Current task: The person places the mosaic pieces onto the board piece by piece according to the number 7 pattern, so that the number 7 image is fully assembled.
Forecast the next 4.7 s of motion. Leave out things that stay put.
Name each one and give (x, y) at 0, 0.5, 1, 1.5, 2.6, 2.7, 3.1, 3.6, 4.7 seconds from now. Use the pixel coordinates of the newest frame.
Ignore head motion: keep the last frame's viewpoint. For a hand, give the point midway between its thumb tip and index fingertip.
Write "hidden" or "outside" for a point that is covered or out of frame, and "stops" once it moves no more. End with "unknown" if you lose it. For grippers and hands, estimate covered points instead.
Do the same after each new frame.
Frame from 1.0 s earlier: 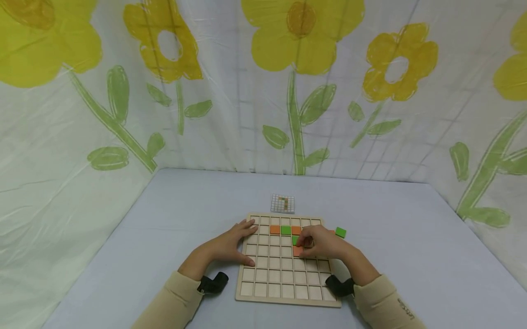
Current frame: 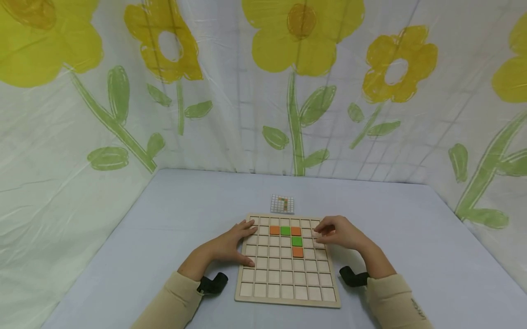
green square mosaic tile: (340, 233) (340, 233) (340, 233) (341, 234) (333, 230) (330, 232) (317, 238) (305, 250) (299, 263)
right hand: (312, 237) (331, 231) (337, 234) (338, 236) (332, 233) (329, 234) (316, 240) (304, 251) (296, 265)

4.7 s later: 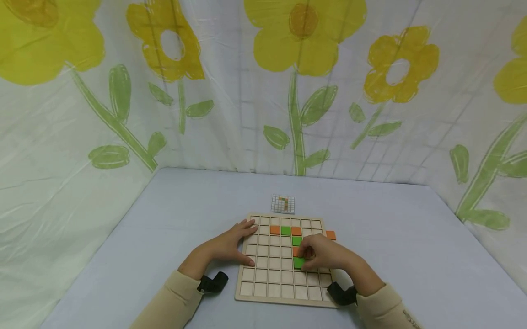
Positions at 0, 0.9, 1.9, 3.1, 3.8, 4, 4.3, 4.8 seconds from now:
orange square mosaic tile: (331, 235) (331, 235) (331, 235) (333, 238) (328, 237) (324, 240) (315, 247) (304, 263)
right hand: (296, 265) (298, 260) (328, 235) (331, 239) (326, 239) (323, 241) (312, 249) (302, 265)

